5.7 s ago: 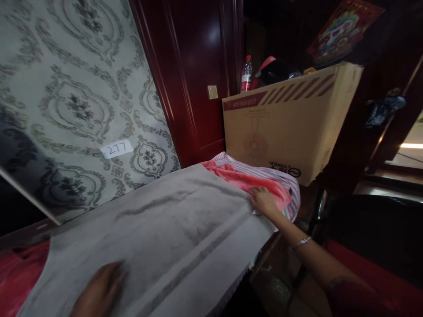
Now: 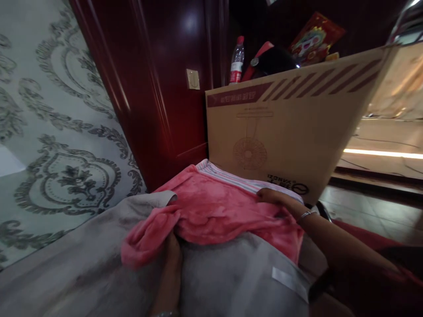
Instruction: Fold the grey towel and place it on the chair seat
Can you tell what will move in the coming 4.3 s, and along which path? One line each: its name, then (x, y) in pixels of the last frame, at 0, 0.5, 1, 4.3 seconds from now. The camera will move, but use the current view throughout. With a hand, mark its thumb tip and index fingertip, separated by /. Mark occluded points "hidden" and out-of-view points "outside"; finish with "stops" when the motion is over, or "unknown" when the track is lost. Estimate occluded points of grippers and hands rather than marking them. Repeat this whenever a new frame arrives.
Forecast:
grey towel: hidden hidden (127, 284) outside
pink blanket with striped edge: (218, 211) (217, 209) (216, 207) (212, 203)

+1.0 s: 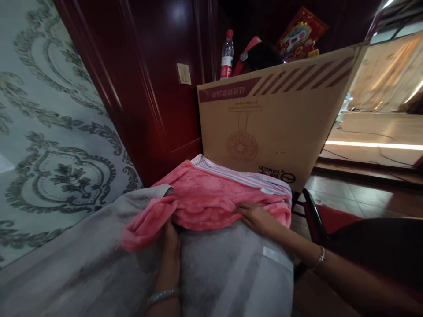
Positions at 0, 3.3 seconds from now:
grey towel: (129, 273) (79, 307)
left hand: (171, 206)/(166, 203) (134, 222)/(123, 218)
right hand: (242, 218)/(233, 213) (182, 172)/(176, 165)

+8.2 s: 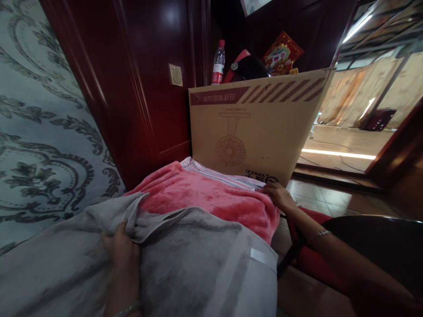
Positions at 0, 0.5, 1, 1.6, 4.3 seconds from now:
grey towel: (99, 277) (102, 279) (102, 280) outside outside
pink blanket with striped edge: (205, 194) (205, 195) (213, 192) (219, 199) (219, 199)
left hand: (127, 220)/(116, 221) (128, 219)/(115, 220) (137, 213)/(129, 207) (132, 216)/(126, 210) (136, 219)/(124, 210)
right hand: (265, 192)/(258, 193) (265, 196)/(260, 200) (256, 192)/(254, 189) (155, 218)/(147, 198) (148, 167)/(147, 166)

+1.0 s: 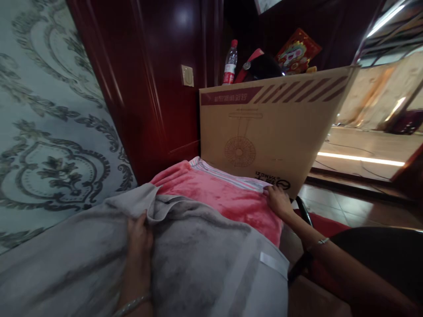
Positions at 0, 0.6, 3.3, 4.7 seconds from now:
grey towel: (116, 269) (75, 306) outside outside
pink blanket with striped edge: (221, 192) (233, 199) stops
left hand: (148, 208)/(140, 202) (144, 210)/(138, 205) (147, 213)/(136, 205) (150, 225)/(143, 211)
right hand: (266, 195)/(263, 192) (165, 214)/(157, 194) (159, 165)/(158, 163) (161, 177)/(163, 172)

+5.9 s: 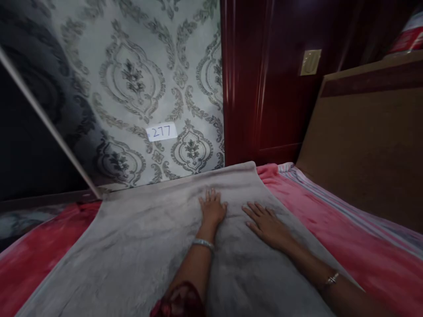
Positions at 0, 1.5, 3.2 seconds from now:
grey towel: (182, 251) (178, 299) outside
left hand: (223, 204)/(219, 193) (166, 290)/(173, 258) outside
right hand: (246, 223)/(242, 209) (196, 270)/(193, 245) (383, 313)/(377, 310)

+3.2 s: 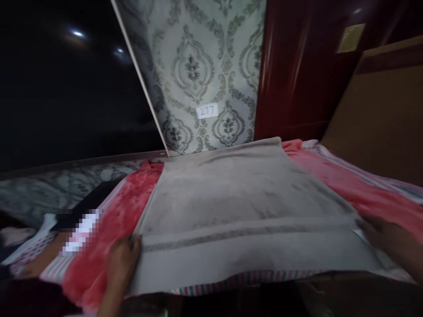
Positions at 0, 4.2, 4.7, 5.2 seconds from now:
grey towel: (235, 211) (228, 195) (231, 196) (233, 201)
left hand: (139, 237)/(135, 242) (192, 177)/(193, 170) (177, 176)/(173, 171) (189, 179)/(189, 175)
right hand: (359, 219)/(357, 221) (248, 180)/(245, 173) unknown

